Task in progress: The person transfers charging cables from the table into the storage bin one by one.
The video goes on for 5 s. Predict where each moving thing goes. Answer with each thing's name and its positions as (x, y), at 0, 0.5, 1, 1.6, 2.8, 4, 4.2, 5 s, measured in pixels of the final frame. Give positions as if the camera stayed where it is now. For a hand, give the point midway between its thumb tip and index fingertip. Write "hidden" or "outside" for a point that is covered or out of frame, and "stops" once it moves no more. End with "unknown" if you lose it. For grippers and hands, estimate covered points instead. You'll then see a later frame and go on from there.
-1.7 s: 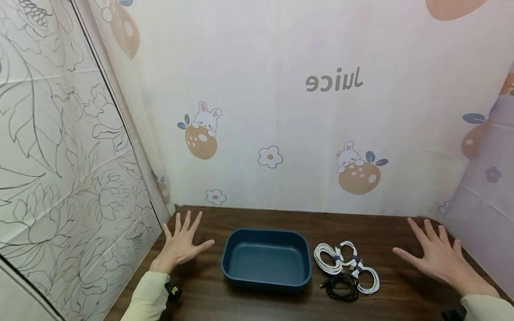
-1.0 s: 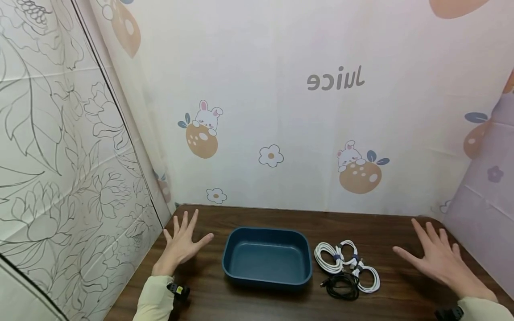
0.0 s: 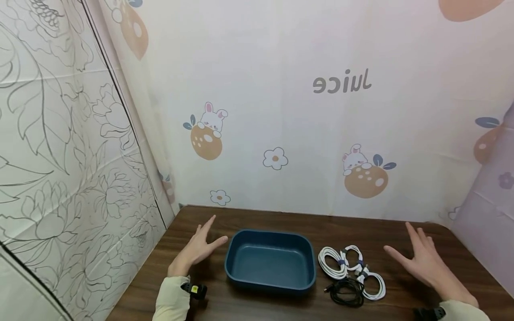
left hand: (226, 227) (232, 231) (238, 240) (239, 252) (238, 252) (243, 249) stops
right hand: (409, 233) (401, 229) (394, 229) (399, 229) (398, 231) (391, 234) (387, 236) (378, 237)

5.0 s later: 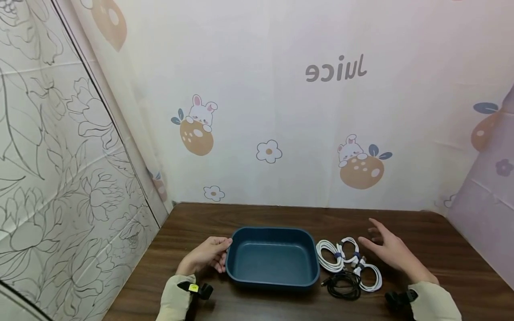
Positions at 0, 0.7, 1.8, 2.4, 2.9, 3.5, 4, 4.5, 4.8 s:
right hand: (374, 230) (367, 234) (361, 242) (361, 244) stops

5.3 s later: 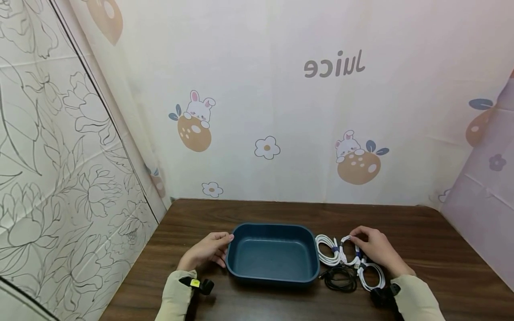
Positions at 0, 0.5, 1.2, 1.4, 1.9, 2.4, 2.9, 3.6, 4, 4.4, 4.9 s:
small coiled white charging cable: (349, 250) (350, 250) (350, 247) (350, 245) (351, 241) (350, 237) (347, 234) (347, 232) (345, 230) (340, 225) (333, 221)
right hand: (359, 240) (359, 238) (362, 234) (363, 232) (366, 228) (367, 225) (367, 223) (366, 221) (364, 218) (360, 213) (351, 209)

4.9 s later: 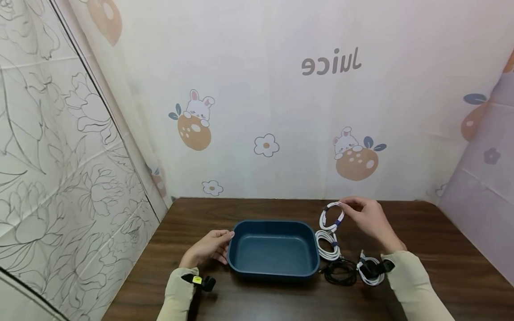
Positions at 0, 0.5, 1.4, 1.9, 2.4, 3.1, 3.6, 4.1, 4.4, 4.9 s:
small coiled white charging cable: (332, 217) (322, 215) (301, 211) (296, 212) (291, 213) (277, 217) (269, 220) stops
right hand: (349, 204) (339, 203) (316, 199) (311, 200) (305, 201) (289, 205) (280, 208) stops

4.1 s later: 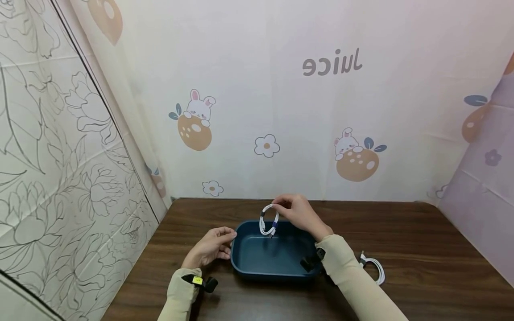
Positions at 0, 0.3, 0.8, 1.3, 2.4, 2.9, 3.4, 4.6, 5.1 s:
small coiled white charging cable: (269, 220) (267, 220) (267, 220) (263, 223) (253, 232) (250, 238) (250, 242) (255, 258) (255, 259)
right hand: (280, 207) (278, 208) (277, 207) (274, 212) (262, 219) (258, 224) (255, 228) (257, 247) (257, 247)

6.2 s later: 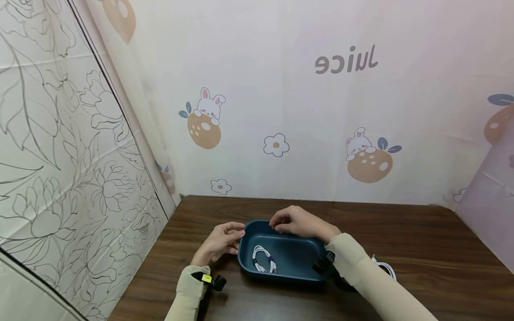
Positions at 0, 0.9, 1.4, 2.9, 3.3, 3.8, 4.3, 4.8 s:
right hand: (280, 230) (307, 225) (315, 225) (375, 204) (380, 202) (378, 205) (372, 211) (370, 217)

